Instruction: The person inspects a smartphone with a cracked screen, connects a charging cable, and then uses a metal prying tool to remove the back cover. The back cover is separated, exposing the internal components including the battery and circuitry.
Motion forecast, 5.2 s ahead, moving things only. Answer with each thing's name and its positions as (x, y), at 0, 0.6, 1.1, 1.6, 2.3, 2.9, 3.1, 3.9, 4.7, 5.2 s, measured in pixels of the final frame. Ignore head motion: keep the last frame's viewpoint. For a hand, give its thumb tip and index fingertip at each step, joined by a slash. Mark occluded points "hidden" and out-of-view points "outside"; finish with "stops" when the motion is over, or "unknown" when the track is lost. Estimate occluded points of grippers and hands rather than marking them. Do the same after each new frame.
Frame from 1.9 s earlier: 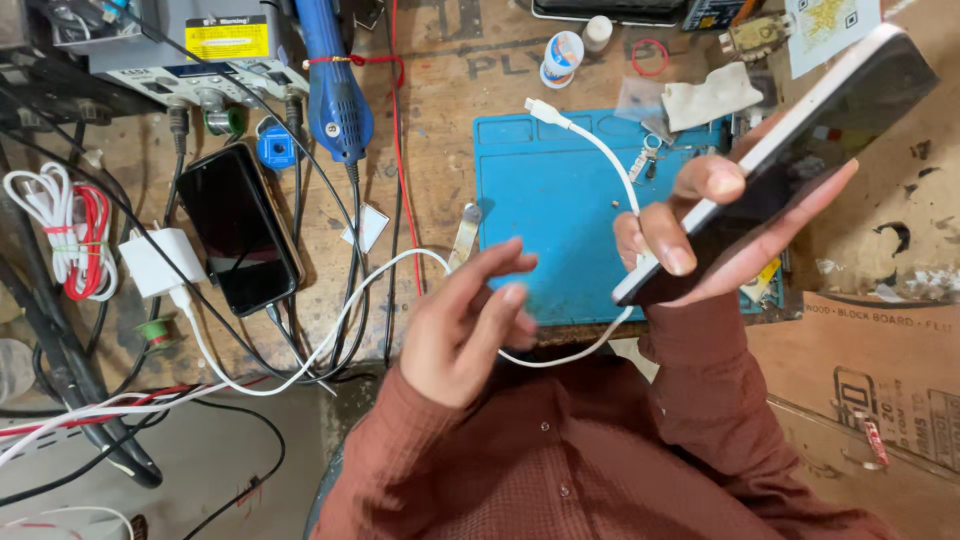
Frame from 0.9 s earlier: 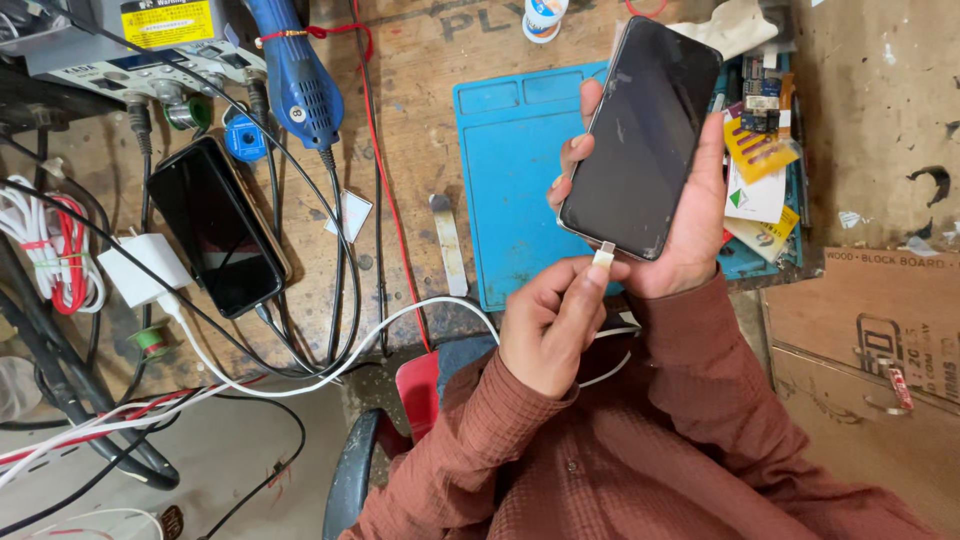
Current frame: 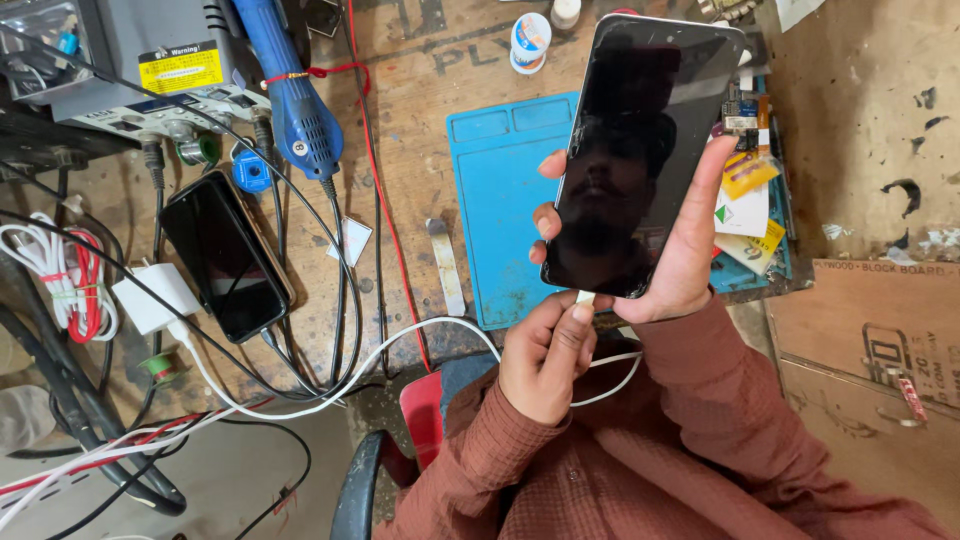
iridescent white smartphone with cracked screen: (642, 156) (624, 170) (620, 172) (602, 166) (568, 171) (569, 172) (569, 171) (589, 169) stops
left hand: (581, 309)/(607, 307) (582, 315)/(609, 311) (576, 315)/(603, 310) (565, 306)/(590, 299) (564, 291)/(573, 284) (568, 300)/(568, 283) (568, 297)/(560, 282) (548, 287)/(529, 284) (550, 291)/(534, 288) (554, 293)/(539, 290)
right hand: (740, 136)/(573, 180) (719, 143)/(570, 169) (711, 149)/(563, 174) (680, 165)/(551, 167) (634, 169)/(522, 187) (630, 172)/(525, 182) (633, 173)/(522, 185) (650, 200)/(546, 167) (654, 189)/(545, 169) (653, 189)/(546, 167)

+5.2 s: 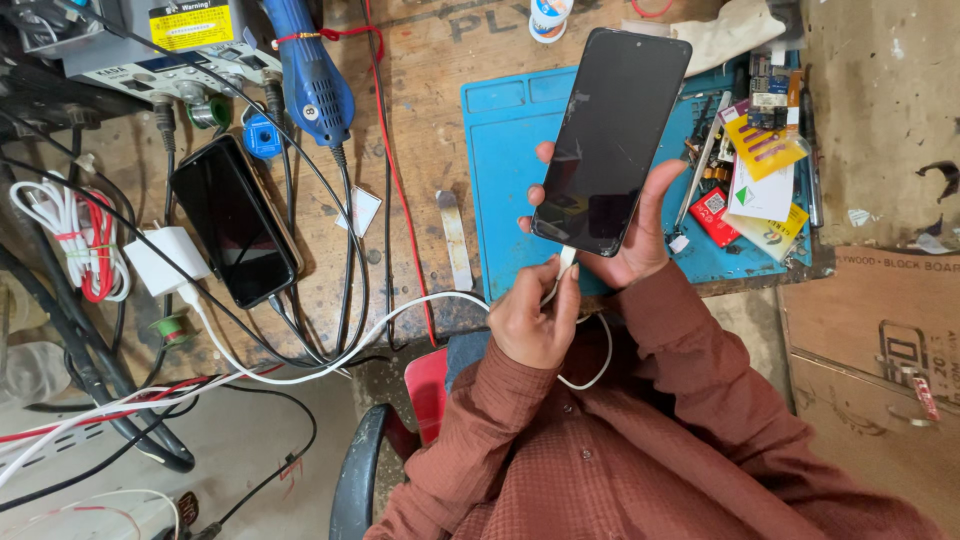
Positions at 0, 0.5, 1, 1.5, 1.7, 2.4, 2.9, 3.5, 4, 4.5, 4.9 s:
iridescent white smartphone with cracked screen: (612, 143) (620, 143) (619, 140) (598, 145) (597, 145) (602, 139) (620, 159) (563, 160) (592, 162) stops
white charging cable: (410, 305) (415, 304) (418, 319) (461, 386) (417, 255) (404, 226) (388, 212) stops
flat metal prying tool: (454, 240) (454, 240) (454, 240) (454, 240) (454, 240) (454, 240) (454, 240) (454, 240) (454, 240) (447, 216) (457, 206)
left hand: (572, 272)/(556, 268) (581, 274)/(566, 270) (529, 362)/(521, 343) (231, 328)/(227, 311) (132, 266)/(141, 253) (182, 250)/(180, 206) (595, 227)/(523, 136) (529, 151)/(524, 126) (487, 243)/(453, 223) (461, 235)/(434, 217) (457, 224)/(437, 210)
right hand: (684, 164)/(570, 138) (690, 161)/(583, 138) (687, 146)/(581, 133) (656, 145)/(566, 141) (654, 147)/(571, 147) (649, 143)/(581, 150) (602, 152)/(549, 158) (648, 142)/(533, 160) (646, 141)/(554, 155) (642, 144)/(557, 160) (649, 142)/(563, 159)

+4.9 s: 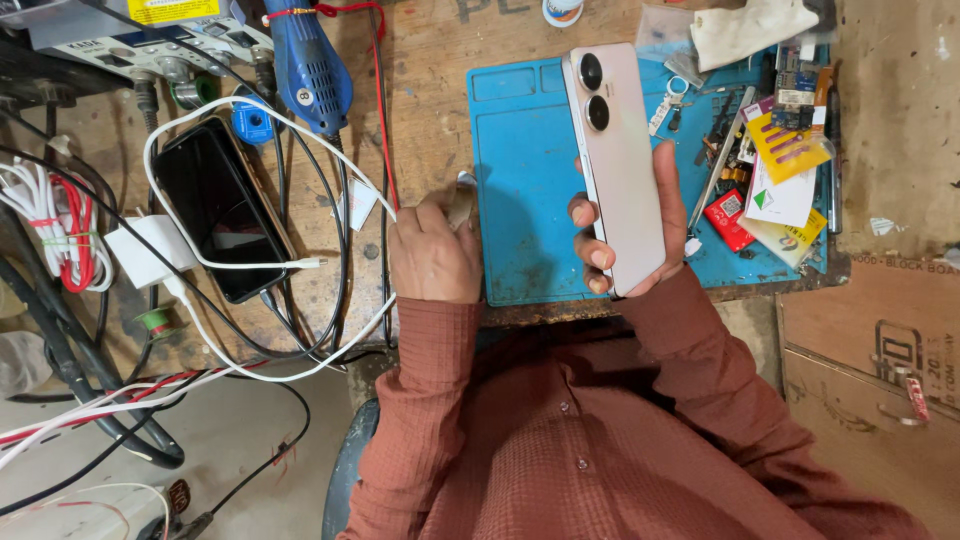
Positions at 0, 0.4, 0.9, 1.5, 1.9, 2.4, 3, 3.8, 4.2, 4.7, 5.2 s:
iridescent white smartphone with cracked screen: (617, 168) (634, 156) (634, 157) (629, 167) (635, 165) (632, 164) (618, 168) (598, 164) (592, 160) (598, 150) (597, 152)
flat metal prying tool: (461, 204) (469, 203) (487, 223) (547, 210) (544, 207) (539, 206) (534, 209) (518, 224) (518, 229) (527, 249) (533, 260)
left hand: (460, 224)/(440, 208) (461, 218)/(442, 207) (490, 229)/(487, 203) (526, 226)/(529, 184) (525, 228)/(521, 187) (521, 228)/(520, 190) (519, 236)/(515, 197) (502, 239)/(509, 204) (506, 238)/(515, 206) (522, 256)/(508, 246) (528, 264)/(517, 255)
right hand: (669, 144)/(579, 162) (690, 148)/(592, 162) (688, 153)/(596, 161) (701, 171)/(582, 185) (703, 179)/(587, 173) (697, 176)/(581, 172) (682, 170)/(568, 180) (669, 153)/(559, 174) (660, 149)/(560, 161) (667, 145)/(566, 163) (667, 146)/(566, 163)

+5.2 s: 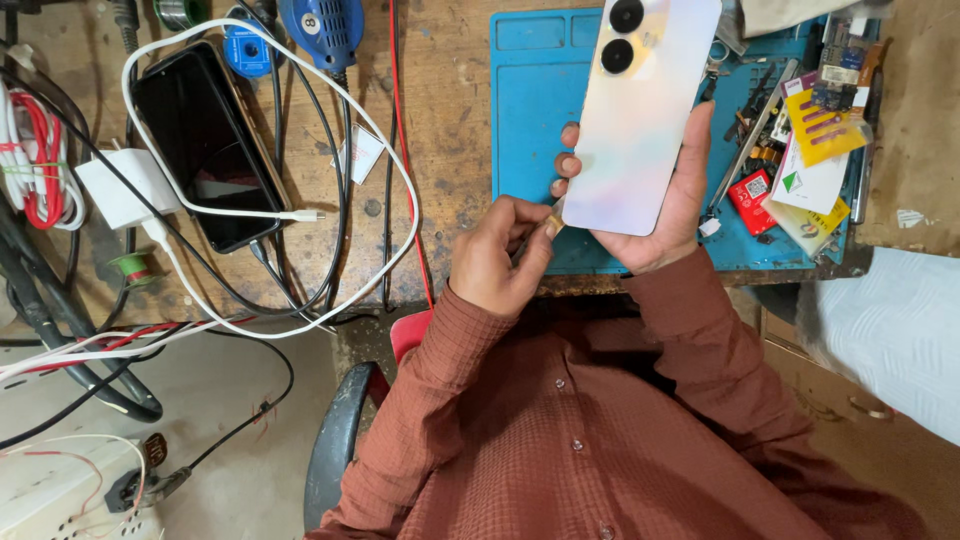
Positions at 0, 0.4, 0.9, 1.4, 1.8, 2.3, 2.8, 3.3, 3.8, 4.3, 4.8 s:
iridescent white smartphone with cracked screen: (641, 108) (641, 107) (633, 115) (634, 116) (629, 107) (628, 106) (627, 103) (625, 108) (626, 113) (624, 112) (617, 106)
left hand: (551, 227)/(539, 216) (546, 229)/(539, 217) (543, 232)/(536, 218) (544, 237)/(537, 227) (546, 240)/(544, 230) (552, 235)/(566, 252) (560, 236)/(569, 256) (558, 238)/(561, 254) (560, 241)/(567, 260) (562, 240)/(569, 262) (558, 236)/(564, 255)
right hand: (719, 108)/(605, 119) (721, 108)/(605, 114) (727, 103)/(608, 89) (721, 100)/(603, 86) (722, 79)/(591, 81) (724, 74)/(593, 73) (724, 70)/(591, 74) (717, 76)/(589, 85) (717, 80)/(591, 84) (719, 79)/(593, 82) (712, 62)/(585, 69)

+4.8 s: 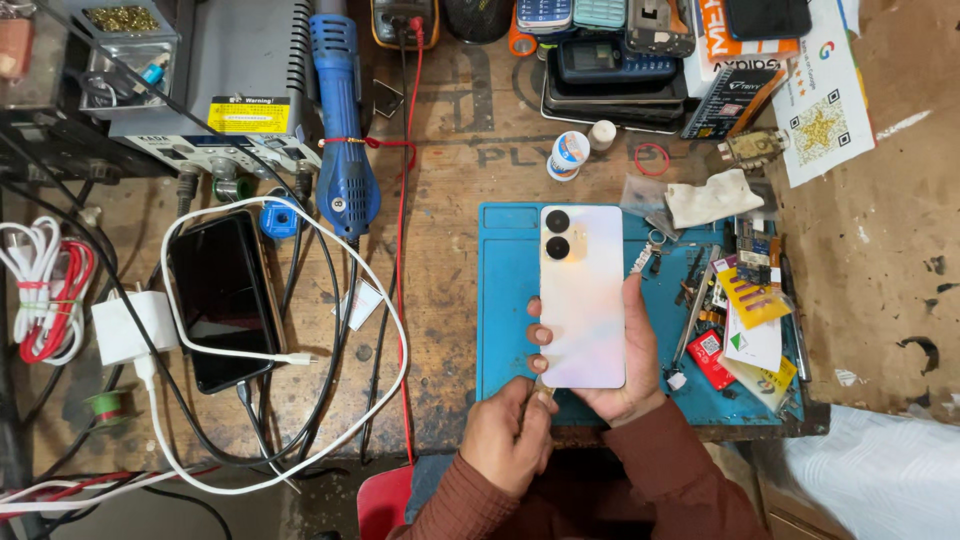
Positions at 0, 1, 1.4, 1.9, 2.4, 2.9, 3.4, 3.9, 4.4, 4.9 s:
iridescent white smartphone with cracked screen: (582, 297) (583, 299) (597, 301) (577, 275) (579, 278) (580, 273) (599, 276) (600, 274) (595, 280) (586, 276)
flat metal prying tool: (543, 391) (547, 404) (563, 404) (603, 475) (467, 313) (454, 353) stops
left hand: (542, 395)/(547, 414) (545, 395)/(541, 418) (554, 402)/(558, 418) (589, 472)/(588, 476) (514, 346)/(492, 314) (567, 366)/(499, 324) (582, 366)/(517, 330) (585, 366)/(519, 333) (576, 355)/(519, 322) (567, 348)/(515, 335)
right hand: (645, 273)/(556, 271) (646, 267)/(551, 266) (662, 267)/(568, 267) (638, 259)/(552, 253) (638, 271)/(554, 261) (633, 287)/(544, 259) (652, 290)/(561, 266) (649, 295)/(562, 267) (643, 299)/(558, 275) (640, 292)/(551, 278)

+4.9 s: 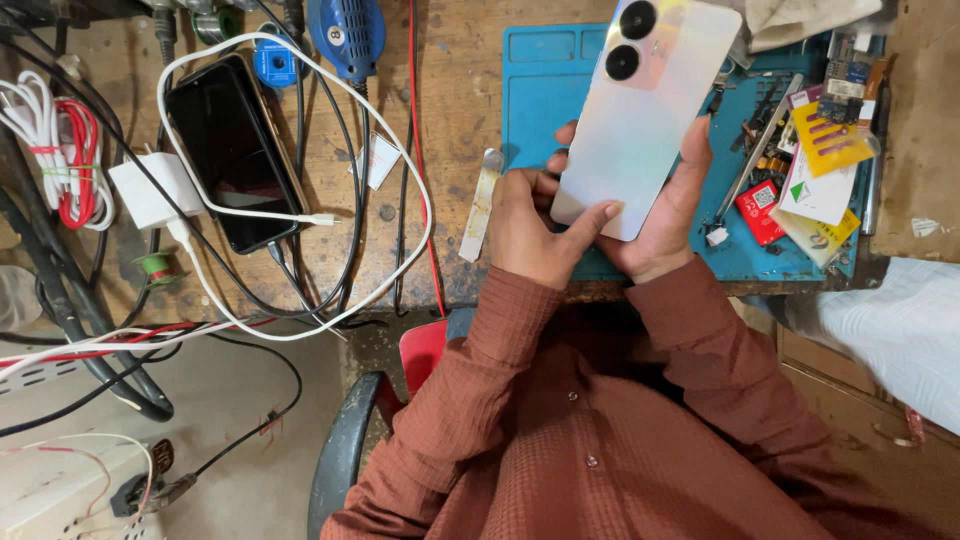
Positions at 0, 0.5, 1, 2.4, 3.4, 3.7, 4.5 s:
iridescent white smartphone with cracked screen: (645, 112) (646, 114) (643, 119) (641, 129) (659, 129) (672, 127) (643, 157)
flat metal prying tool: (480, 206) (480, 206) (480, 206) (485, 183) (467, 138) (499, 117) (559, 130)
left hand: (612, 207)/(549, 194) (587, 201)/(554, 191) (574, 197)/(563, 201) (481, 219)/(462, 213) (460, 186)/(450, 183) (486, 164)/(476, 140) (553, 177)/(554, 132)
right hand: (719, 128)/(597, 118) (722, 122)/(597, 118) (720, 112)/(599, 104) (730, 99)/(605, 99) (731, 82)/(614, 95) (758, 62)/(620, 81) (724, 103)/(595, 122)

